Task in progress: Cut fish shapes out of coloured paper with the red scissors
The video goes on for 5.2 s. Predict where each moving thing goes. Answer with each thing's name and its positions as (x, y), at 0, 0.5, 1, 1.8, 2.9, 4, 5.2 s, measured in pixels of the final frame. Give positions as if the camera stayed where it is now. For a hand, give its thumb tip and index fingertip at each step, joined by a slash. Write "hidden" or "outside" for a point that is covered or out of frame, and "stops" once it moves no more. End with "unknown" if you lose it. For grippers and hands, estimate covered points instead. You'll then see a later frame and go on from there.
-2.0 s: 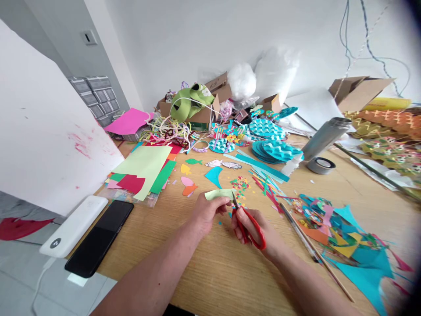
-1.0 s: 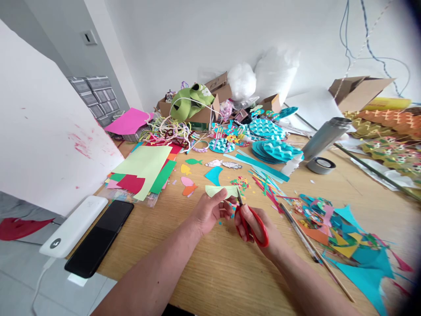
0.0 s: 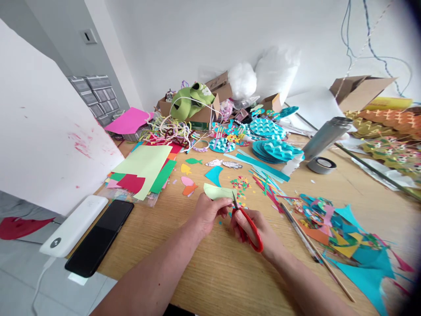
small light green paper piece: (218, 192) (217, 192) (218, 192) (217, 191) (217, 191) (222, 197) (225, 211)
left hand: (234, 200)/(230, 202) (233, 200)/(230, 202) (233, 201)/(229, 202) (232, 200)/(229, 201) (232, 201)/(229, 202) (222, 184)/(218, 183) (235, 198)/(228, 201)

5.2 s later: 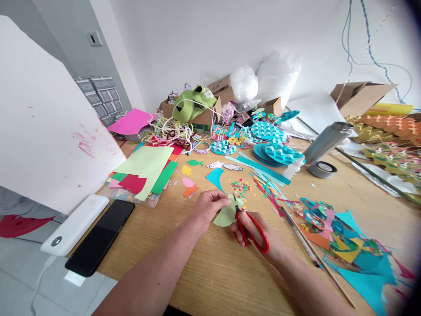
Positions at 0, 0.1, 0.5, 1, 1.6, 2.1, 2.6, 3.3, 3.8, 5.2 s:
right hand: (237, 210)/(235, 233) (237, 209)/(236, 233) (236, 211)/(236, 236) (236, 211)/(240, 239) (237, 211)/(239, 240) (237, 211)/(240, 240) (237, 211)/(241, 240) (236, 212)/(240, 239) (236, 212)/(240, 239) (234, 214)/(238, 236)

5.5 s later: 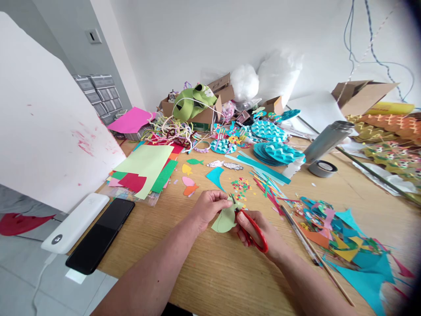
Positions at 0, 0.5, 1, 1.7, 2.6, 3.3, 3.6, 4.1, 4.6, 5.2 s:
red-handled scissors: (249, 225) (249, 225) (250, 228) (250, 228) (250, 227) (251, 229) (252, 228) (251, 229) (251, 231) (259, 217)
small light green paper piece: (225, 219) (223, 219) (219, 219) (218, 220) (219, 217) (216, 219) (218, 217) (216, 217) (214, 219) (229, 195)
left hand: (236, 203)/(228, 205) (235, 204)/(229, 204) (233, 207)/(228, 206) (234, 207)/(227, 207) (235, 207)/(230, 207) (233, 211)/(232, 212) (236, 213)/(232, 214) (232, 211)/(230, 211) (230, 213)/(227, 213) (227, 200)/(228, 205)
right hand: (235, 213)/(237, 234) (235, 214)/(238, 234) (236, 218)/(239, 236) (236, 218)/(239, 237) (236, 218)/(240, 237) (234, 226)/(243, 239) (237, 223)/(244, 236) (234, 226)/(244, 238) (234, 233)/(248, 241) (246, 204)/(249, 226)

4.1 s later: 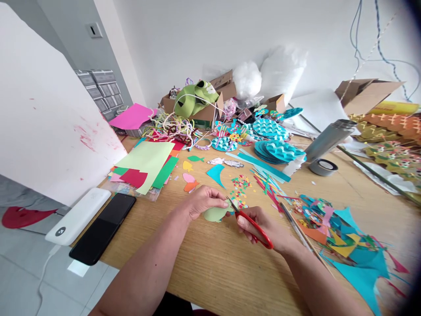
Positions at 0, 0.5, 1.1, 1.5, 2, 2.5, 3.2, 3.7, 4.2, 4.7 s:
red-handled scissors: (251, 224) (251, 226) (259, 213) (256, 214) (248, 218) stops
small light green paper piece: (216, 212) (214, 214) (230, 191) (229, 183) (222, 189) (220, 190) stops
left hand: (233, 206)/(230, 207) (230, 209)/(227, 209) (228, 196)/(229, 201) (227, 188)/(223, 192) (236, 194)/(233, 194) (236, 195)/(233, 197) (235, 194)/(233, 196) (233, 196)/(232, 199) stops
right hand: (234, 221)/(243, 233) (234, 227)/(247, 236) (246, 200)/(249, 221) (244, 198)/(243, 220) (234, 205)/(238, 223) (231, 208)/(236, 223) (232, 207)/(237, 224) (234, 205)/(233, 223) stops

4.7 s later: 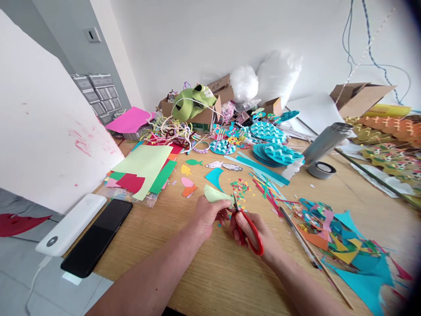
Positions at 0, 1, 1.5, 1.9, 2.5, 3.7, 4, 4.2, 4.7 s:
small light green paper piece: (216, 194) (218, 191) (218, 191) (219, 190) (219, 189) (223, 189) stops

